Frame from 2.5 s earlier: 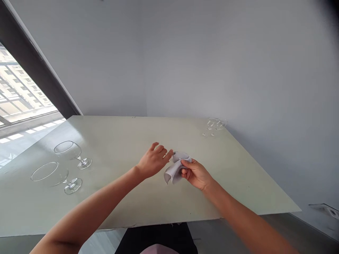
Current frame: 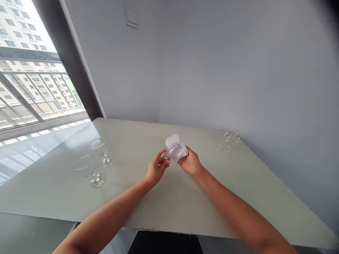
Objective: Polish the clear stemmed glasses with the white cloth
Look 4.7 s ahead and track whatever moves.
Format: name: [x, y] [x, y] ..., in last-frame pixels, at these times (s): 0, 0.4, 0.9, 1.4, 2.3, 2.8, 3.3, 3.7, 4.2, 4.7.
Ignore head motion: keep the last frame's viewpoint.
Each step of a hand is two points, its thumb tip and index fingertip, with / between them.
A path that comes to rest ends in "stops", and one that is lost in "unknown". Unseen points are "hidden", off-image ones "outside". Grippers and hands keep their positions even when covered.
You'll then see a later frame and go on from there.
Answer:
white cloth: [176, 147] [162, 157] [165, 167] [172, 150] [175, 167] [178, 165] [176, 165] [170, 164] [172, 167] [198, 154]
clear stemmed glass: [173, 153] [167, 151] [161, 157] [156, 155] [176, 142] [216, 137] stops
clear stemmed glass: [101, 150] [101, 150] [101, 150] [101, 150] [101, 150] [101, 150] [101, 150] [101, 150] [100, 150] [148, 136]
left hand: [168, 161]/[167, 152] [162, 156]/[164, 152] [166, 158]/[166, 153] [157, 150]/[156, 151] [181, 150]/[175, 139] [179, 173]/[182, 163] [172, 156]/[172, 152] [140, 154]/[136, 149] [112, 149]/[103, 150] [153, 142]/[151, 140]
right hand: [181, 144]/[177, 147] [167, 158]/[162, 155] [168, 166]/[166, 166] [171, 163]/[167, 161] [175, 152]/[175, 155] [210, 142]/[209, 145] [203, 146]/[202, 150] [172, 171]/[171, 169] [176, 166]/[177, 172] [208, 147]/[204, 153]

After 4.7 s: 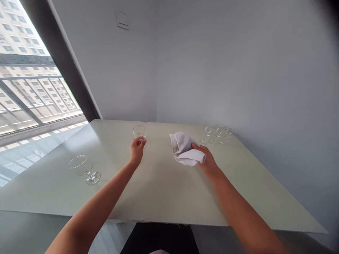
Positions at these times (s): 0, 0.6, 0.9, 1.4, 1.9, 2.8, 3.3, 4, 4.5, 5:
white cloth: [185, 150] [193, 152] [174, 163] [177, 169] [186, 173] [186, 177] [185, 176] [190, 154] [179, 153] [167, 165]
clear stemmed glass: [140, 135] [173, 150] [172, 155] [176, 162] [182, 169] [187, 166] [186, 166] [175, 167] [176, 155] [164, 154]
left hand: [145, 140]/[144, 139] [167, 154]/[168, 145] [162, 155]/[167, 147] [168, 163]/[176, 155] [175, 173]/[178, 170] [174, 168]/[182, 163] [174, 167]/[182, 161] [167, 172]/[170, 169] [170, 163]/[168, 152] unknown
right hand: [195, 144]/[192, 149] [190, 154]/[193, 146] [174, 163]/[173, 155] [178, 178]/[174, 174] [185, 184]/[185, 184] [191, 170]/[186, 170] [191, 170]/[185, 172] [188, 177]/[184, 172] [185, 149]/[181, 153] [172, 153]/[168, 158]

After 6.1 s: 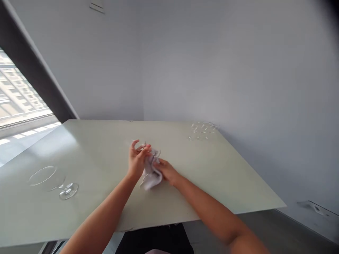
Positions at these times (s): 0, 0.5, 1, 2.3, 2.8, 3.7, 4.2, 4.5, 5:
white cloth: [151, 173] [149, 183] [149, 183] [152, 177] [163, 167] [154, 176] [155, 178] [157, 176] [160, 175]
clear stemmed glass: [144, 152] [151, 148] [183, 132] stops
clear stemmed glass: [52, 181] [52, 181] [52, 181] [52, 181] [90, 164] [155, 161] [154, 162] [155, 161] [157, 161]
left hand: [148, 147]/[140, 141] [158, 155]/[154, 148] [158, 155]/[157, 152] [70, 189]/[36, 195] [98, 168]/[98, 165] [145, 163]/[150, 159] [148, 164]/[150, 158] [147, 164]/[151, 158] [150, 166]/[151, 158]
right hand: [156, 163]/[151, 161] [154, 159]/[154, 160] [180, 138]/[179, 139] [158, 170]/[153, 163] [166, 161]/[166, 161] [157, 163]/[156, 167] [156, 168]/[154, 168] [158, 163]/[156, 164] [161, 165]/[159, 166]

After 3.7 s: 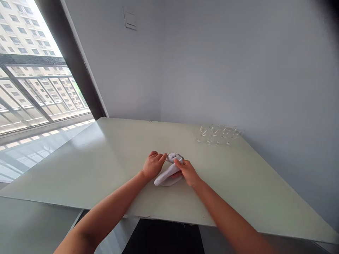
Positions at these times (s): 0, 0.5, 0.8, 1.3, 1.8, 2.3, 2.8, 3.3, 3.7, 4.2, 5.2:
white cloth: [170, 172] [172, 174] [173, 173] [177, 172] [177, 175] [178, 172] [181, 167] [177, 153] [179, 146] [172, 150] [171, 159]
clear stemmed glass: [173, 158] [171, 158] [173, 158] [175, 157] [175, 161] [178, 159] [177, 166] [171, 161] [175, 150] [173, 149] [162, 151]
left hand: [162, 159]/[167, 156] [165, 160]/[168, 155] [164, 159]/[169, 154] [168, 162]/[168, 155] [168, 165]/[169, 166] [171, 163]/[171, 161] [170, 167]/[170, 171] [168, 165]/[165, 167] [171, 157]/[171, 157] [173, 158]/[167, 162] [166, 150]/[162, 146]
right hand: [175, 160]/[172, 164] [173, 164]/[171, 164] [176, 160]/[173, 161] [178, 162]/[177, 163] [177, 169]/[177, 170] [181, 166]/[179, 166] [186, 172]/[180, 174] [179, 167]/[174, 161] [187, 139]/[183, 142] [177, 154]/[172, 154] [176, 157]/[171, 157]

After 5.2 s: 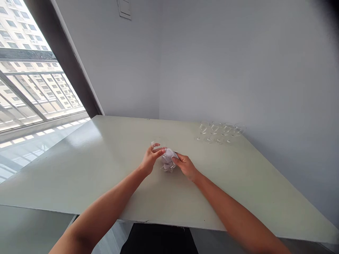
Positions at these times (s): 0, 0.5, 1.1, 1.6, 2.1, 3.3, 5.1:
white cloth: [169, 159] [169, 159] [171, 159] [172, 168] [178, 169] [177, 176] [207, 170]
clear stemmed glass: [160, 151] [156, 148] [155, 145] [155, 144] [189, 130] [191, 132] hidden
left hand: [164, 150]/[160, 145] [161, 148]/[161, 149] [158, 146]/[153, 142] [167, 152]/[154, 141] [181, 167]/[179, 155] [175, 163]/[178, 161] unknown
right hand: [174, 157]/[170, 157] [168, 171]/[161, 165] [177, 156]/[175, 155] [170, 162]/[170, 154] [187, 136]/[186, 140] [179, 174]/[175, 164] [209, 171]/[208, 165]

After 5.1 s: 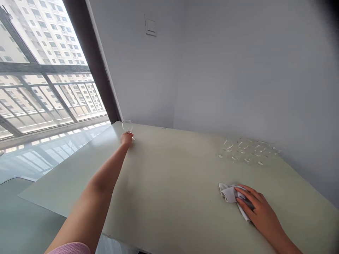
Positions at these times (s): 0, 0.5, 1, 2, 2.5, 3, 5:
white cloth: [235, 198] [212, 209] stops
clear stemmed glass: [242, 150] [242, 150] [242, 150] [242, 150] [242, 150] [230, 146] [134, 144]
clear stemmed glass: [226, 148] [226, 148] [229, 146] [131, 136] [133, 132] [137, 134] [137, 134]
clear stemmed glass: [257, 152] [257, 152] [257, 152] [257, 152] [257, 152] [257, 152] [213, 144]
right hand: [238, 199]/[236, 190] [232, 183]/[224, 184] [220, 152]/[220, 151] [210, 171]/[207, 170] [235, 164]/[234, 160] [221, 151]/[220, 148] [205, 155]/[205, 148]

